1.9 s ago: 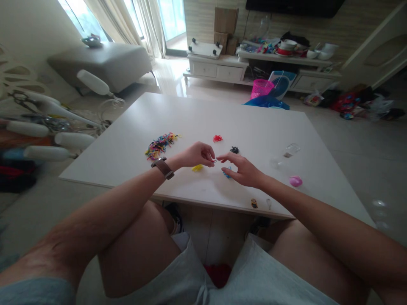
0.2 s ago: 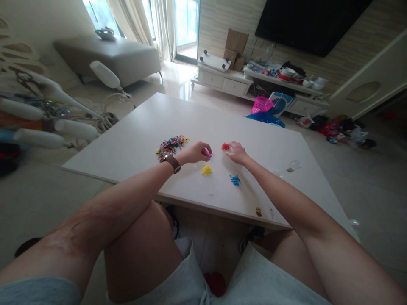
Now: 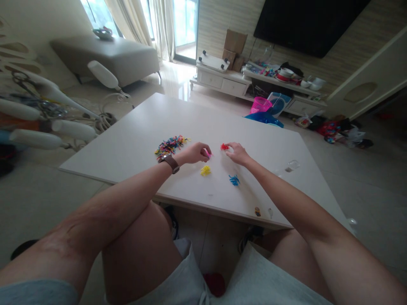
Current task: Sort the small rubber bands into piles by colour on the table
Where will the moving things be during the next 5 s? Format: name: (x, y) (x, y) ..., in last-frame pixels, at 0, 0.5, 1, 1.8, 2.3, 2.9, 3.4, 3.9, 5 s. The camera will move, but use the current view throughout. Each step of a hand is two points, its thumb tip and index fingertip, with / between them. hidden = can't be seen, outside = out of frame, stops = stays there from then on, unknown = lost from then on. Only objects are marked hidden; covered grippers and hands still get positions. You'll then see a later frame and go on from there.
blue rubber band: hidden (227, 168) (236, 170) (235, 176) hidden hidden hidden hidden hidden
left hand: (209, 162)/(210, 157) (226, 174)/(228, 168) (226, 171)/(227, 164) (206, 152)/(204, 148) (200, 143)/(197, 143) (176, 138)/(174, 136) (171, 153)/(172, 149) (173, 152)/(171, 148) (173, 150)/(171, 146)
right hand: (227, 152)/(224, 147) (230, 177)/(223, 171) (242, 170)/(235, 171) (240, 178)/(236, 179) (239, 177)/(236, 179) (238, 176)/(236, 176) (239, 176)/(236, 178) stops

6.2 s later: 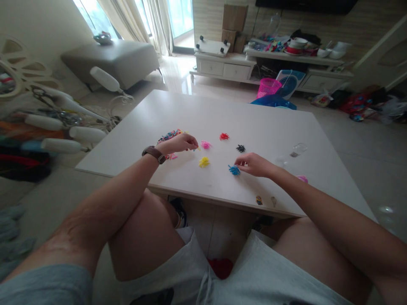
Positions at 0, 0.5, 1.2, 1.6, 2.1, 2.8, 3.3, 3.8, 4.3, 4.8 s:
yellow rubber band: (198, 149) (205, 157) (204, 159) hidden hidden hidden hidden hidden hidden hidden
red rubber band: hidden hidden hidden (215, 161) (223, 168) (221, 164) (229, 151) (228, 138) hidden hidden
left hand: (197, 150)/(197, 150) (205, 157)/(205, 158) (202, 159)/(202, 159) (214, 165)/(215, 160) (221, 170)/(224, 166) (220, 165)/(224, 161) (212, 154)/(214, 152) (207, 146)/(208, 147) (207, 147)/(209, 148) (222, 163)/(225, 164)
right hand: (237, 167)/(235, 169) (233, 170)/(225, 166) (234, 171)/(228, 169) (233, 172)/(221, 165) (229, 177)/(219, 173) (227, 170)/(220, 170) (232, 160)/(227, 158) (229, 142)/(229, 141) (229, 142)/(229, 145) (233, 179)/(225, 173)

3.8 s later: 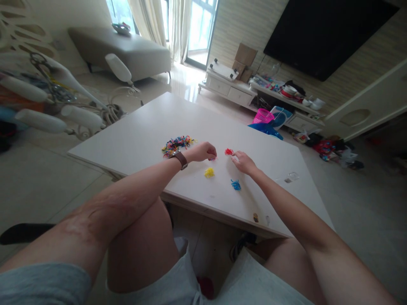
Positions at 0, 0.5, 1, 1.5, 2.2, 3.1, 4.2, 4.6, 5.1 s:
left hand: (214, 158)/(215, 159) (214, 158)/(215, 160) (227, 176)/(229, 178) (228, 178)/(229, 179) (177, 141)/(173, 140) (175, 150)/(175, 150) (177, 144)/(176, 144) (177, 147)/(175, 146) (174, 151)/(175, 150)
right hand: (232, 158)/(231, 157) (233, 158)/(232, 160) (235, 193)/(228, 187) (237, 189)/(231, 187) (241, 192)/(237, 192) stops

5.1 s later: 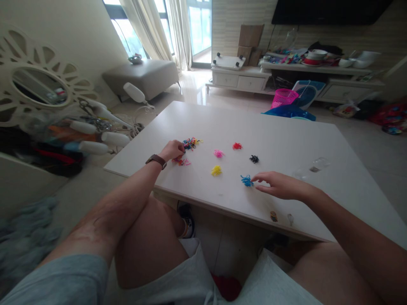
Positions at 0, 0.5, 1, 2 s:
small bunch of rubber bands: hidden (183, 148) (189, 156) (240, 171)
left hand: (182, 154)/(184, 153) (184, 149)/(183, 148) (189, 157)/(190, 155) (242, 172)/(238, 167)
right hand: (255, 187)/(250, 185) (255, 188)/(251, 187) (255, 189)/(251, 187) (239, 178)/(241, 173)

